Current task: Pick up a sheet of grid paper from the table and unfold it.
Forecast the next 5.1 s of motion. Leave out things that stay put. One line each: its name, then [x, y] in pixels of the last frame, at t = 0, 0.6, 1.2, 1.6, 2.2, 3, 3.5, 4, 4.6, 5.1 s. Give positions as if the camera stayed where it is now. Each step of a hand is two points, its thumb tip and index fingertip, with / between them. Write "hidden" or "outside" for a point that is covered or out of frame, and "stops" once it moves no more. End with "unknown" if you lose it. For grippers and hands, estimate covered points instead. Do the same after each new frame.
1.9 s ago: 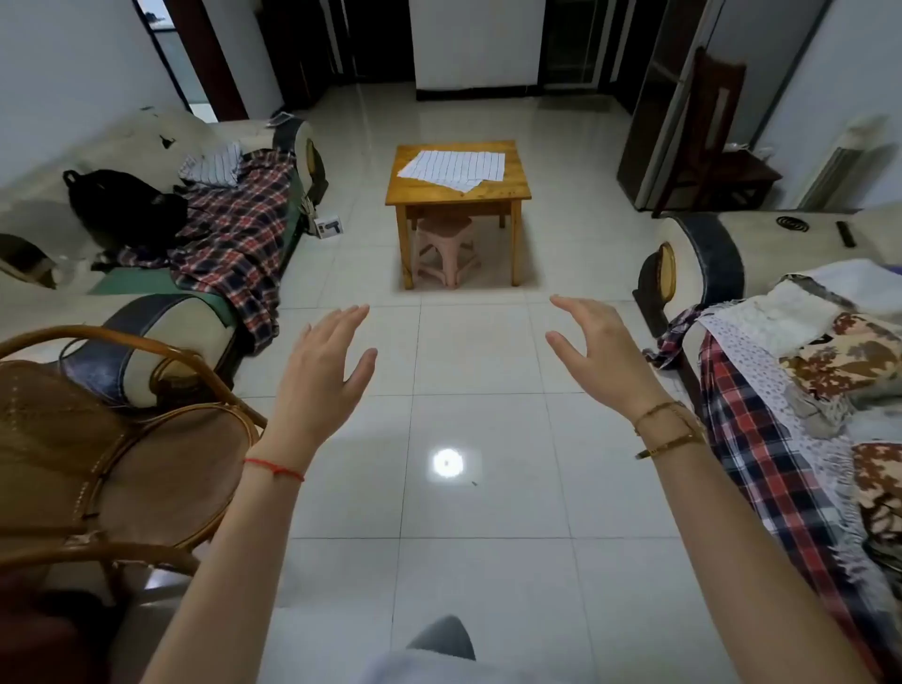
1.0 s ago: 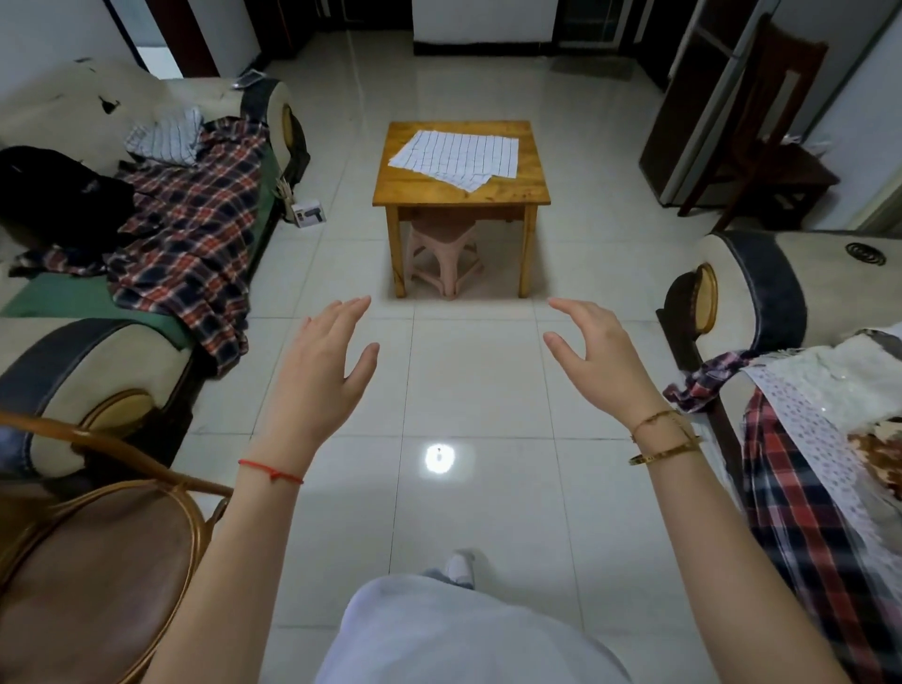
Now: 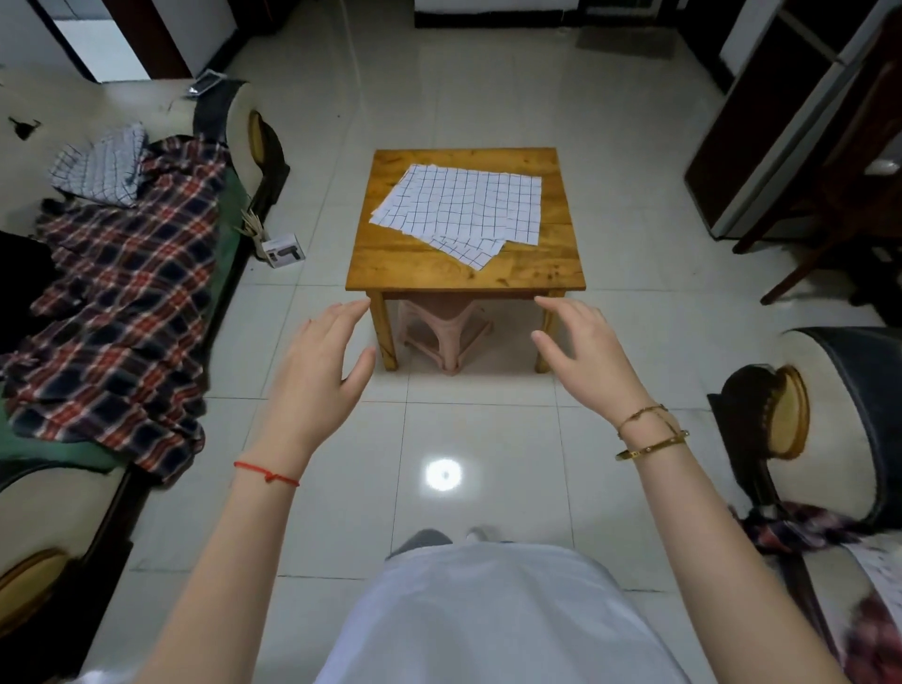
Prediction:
white grid-patterned sheet: [482, 205] [482, 205] [482, 205] [482, 205] [474, 204] [471, 192] [464, 168] [485, 143] [458, 115] [455, 106]
left hand: [372, 347]/[365, 302] [385, 196]/[383, 172] [378, 153]/[384, 138] [393, 199]/[399, 188] [405, 230]/[407, 224] [430, 186]/[429, 188] [444, 146]/[441, 144] [427, 87]/[424, 84] [396, 32]/[394, 31] [382, 30]/[383, 27]
right hand: [538, 330]/[537, 298] [489, 191]/[492, 177] [456, 148]/[459, 143] [443, 194]/[444, 192] [433, 232]/[434, 223] [430, 199]/[435, 191] [464, 129]/[466, 132] [521, 59]/[521, 64] [537, 26]/[539, 30] [539, 25]/[537, 31]

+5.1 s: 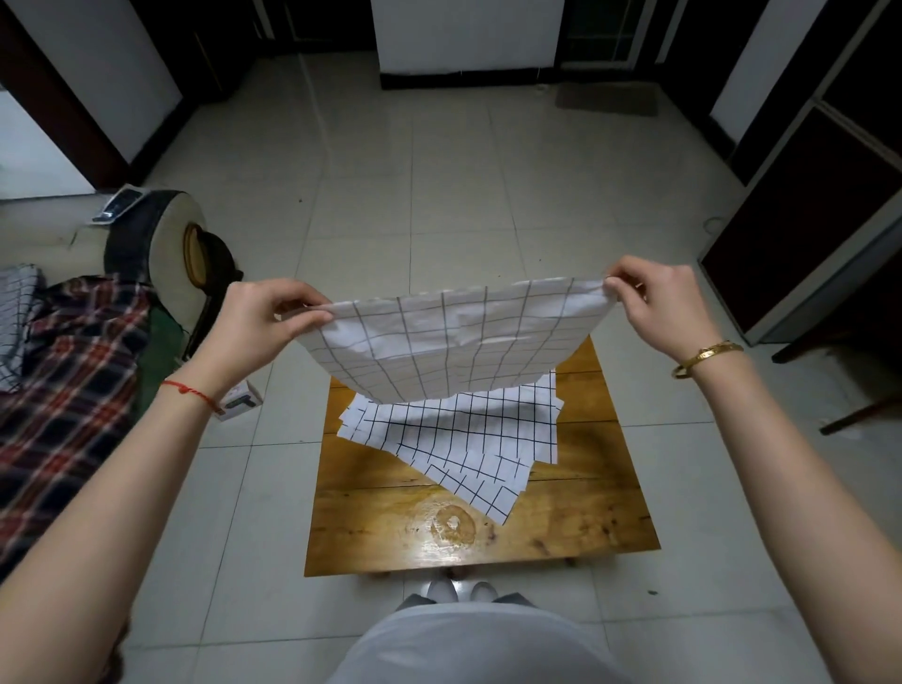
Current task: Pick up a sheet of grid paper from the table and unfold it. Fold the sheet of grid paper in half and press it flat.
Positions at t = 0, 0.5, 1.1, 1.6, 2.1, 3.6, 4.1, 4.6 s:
white grid-patterned sheet: [458, 340] [447, 363] [449, 407] [452, 401] [449, 398] [449, 429] stops
left hand: [330, 316]/[331, 306] [313, 321]/[313, 312] [352, 304]/[356, 300] [367, 318]/[369, 317] [374, 381]/[379, 378] [397, 403]/[394, 380] stops
right hand: [611, 280]/[606, 288] [609, 284]/[604, 295] [563, 298]/[556, 305] [542, 312]/[537, 319] [536, 370]/[532, 373] [408, 404]/[409, 383] [481, 399]/[493, 382] [491, 395]/[503, 380]

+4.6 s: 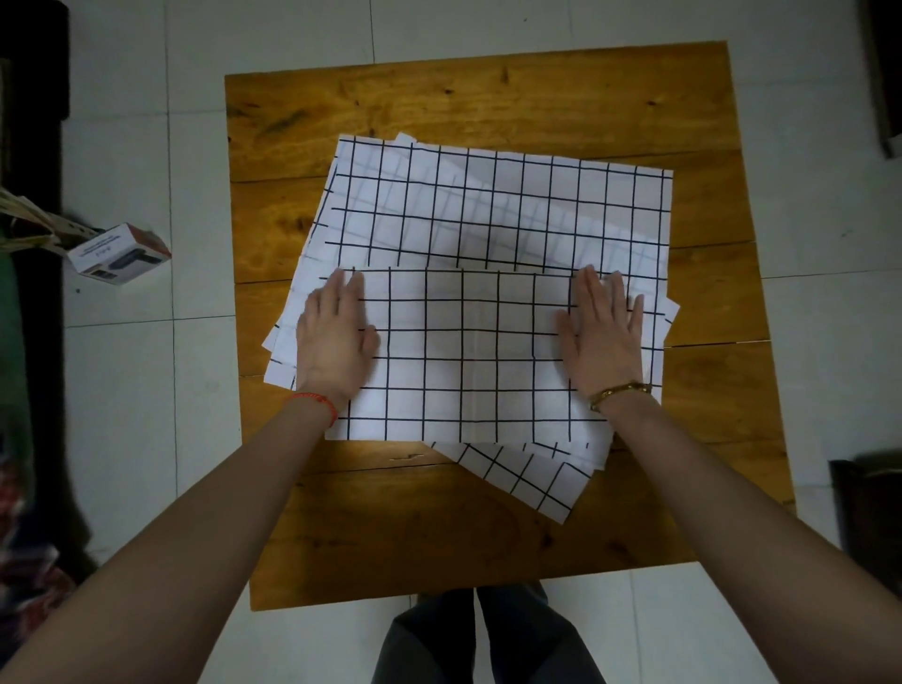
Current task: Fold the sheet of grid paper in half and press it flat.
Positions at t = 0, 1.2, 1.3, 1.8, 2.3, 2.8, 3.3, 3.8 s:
white grid-patterned sheet: [465, 355] [466, 362] [459, 366] [505, 344] [516, 373] [510, 372] stops
left hand: [369, 324]/[354, 273] [375, 363]/[363, 351] [382, 369]/[344, 331] [540, 403]/[503, 320] [466, 400]/[464, 344] [450, 349]/[445, 287] [452, 352]/[445, 291] [442, 385]/[448, 339]
right hand: [565, 312]/[584, 273] [477, 395]/[472, 333] [468, 400]/[463, 337] [530, 370]/[517, 347] [581, 357]/[583, 336] [475, 336]/[468, 289] [559, 329]/[567, 287] [498, 353]/[491, 312]

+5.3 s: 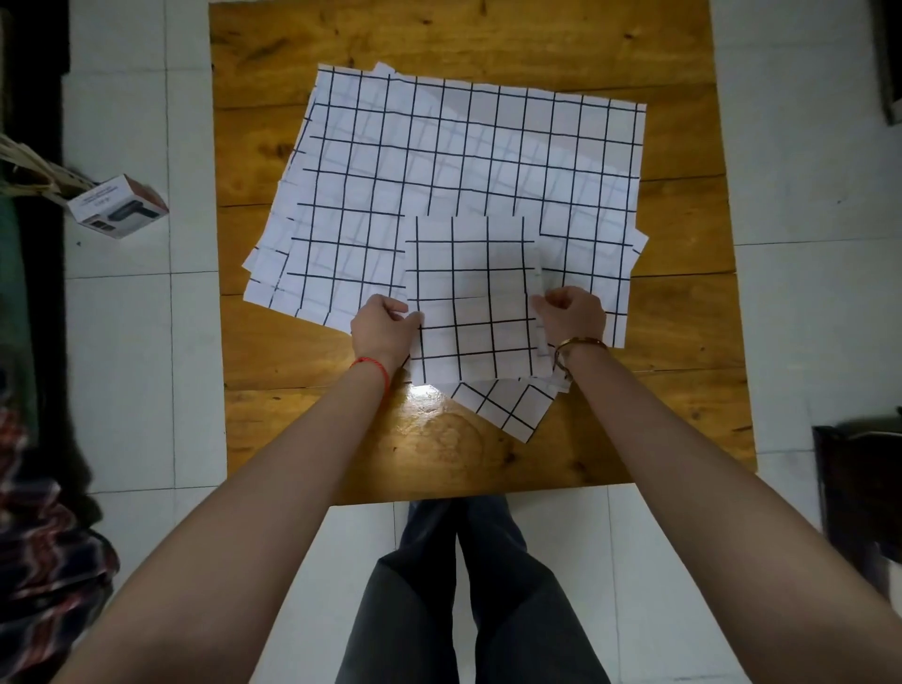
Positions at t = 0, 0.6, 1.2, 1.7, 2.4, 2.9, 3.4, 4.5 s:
white grid-patterned sheet: [474, 299] [476, 301] [471, 304] [464, 337] [458, 336] [460, 337] [460, 338] [443, 346]
left hand: [419, 310]/[402, 309] [410, 307]/[402, 301] [389, 293]/[374, 270] [407, 350]/[387, 300] [405, 360]/[398, 305] [402, 404]/[402, 355] [403, 422]/[397, 374] [382, 355]/[373, 358]
right hand: [535, 295]/[546, 294] [550, 279]/[560, 273] [561, 264]/[568, 265] [539, 314]/[543, 300] [498, 344]/[500, 301] [451, 387]/[448, 345] [505, 414]/[502, 373] [467, 314]/[466, 309]

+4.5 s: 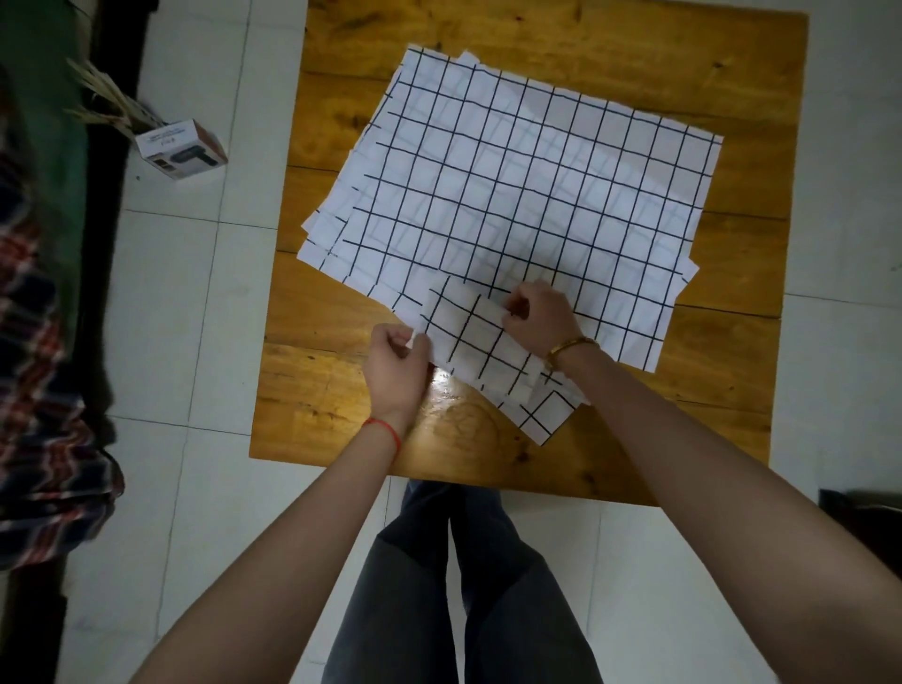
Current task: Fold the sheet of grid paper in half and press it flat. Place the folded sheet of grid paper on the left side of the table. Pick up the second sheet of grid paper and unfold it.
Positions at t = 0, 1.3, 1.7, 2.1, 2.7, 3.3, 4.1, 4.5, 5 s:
white grid-patterned sheet: [479, 338] [307, 389] stops
white grid-patterned sheet: [528, 205] [528, 205] [528, 205] [528, 205] [524, 205] [539, 214] [669, 207] [724, 124] [728, 73]
left hand: [420, 336]/[412, 337] [267, 397]/[263, 373] [252, 381]/[255, 357] [294, 301]/[301, 277] [323, 267]/[337, 234] [417, 242]/[413, 230] [554, 121]/[537, 108] outside unknown
right hand: [507, 312]/[507, 307] [338, 396]/[346, 400] [374, 369]/[381, 378] [409, 297]/[417, 287] [421, 282]/[412, 278] [438, 287]/[468, 257] outside unknown

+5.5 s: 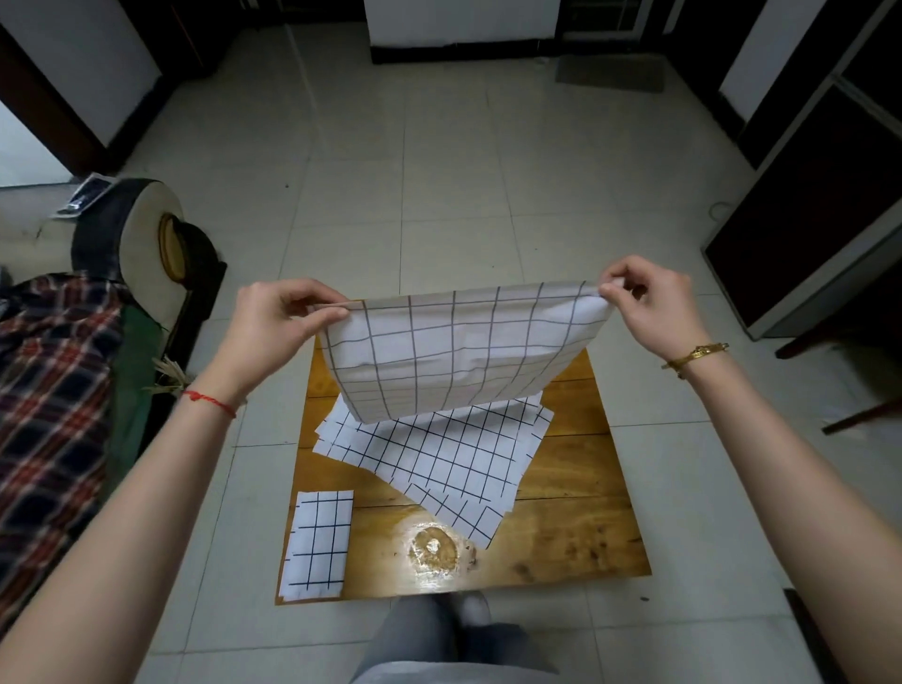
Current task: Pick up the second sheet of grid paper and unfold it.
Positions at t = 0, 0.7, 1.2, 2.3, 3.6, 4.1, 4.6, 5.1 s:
white grid-patterned sheet: [457, 353] [429, 375] [429, 382] [440, 415] [440, 417] [445, 418] [440, 412] [437, 412]
left hand: [347, 312]/[348, 302] [347, 304]/[352, 297] [355, 324]/[360, 322] [367, 462]/[375, 457] [372, 386]/[365, 392] [378, 400]/[367, 396] [394, 398]/[390, 376] [388, 410]/[382, 384]
right hand: [604, 286]/[602, 289] [534, 291]/[531, 292] [524, 312]/[521, 316] [516, 432]/[516, 437] [509, 367]/[506, 372] [501, 386]/[514, 381] [442, 396]/[438, 374] [406, 403]/[402, 383]

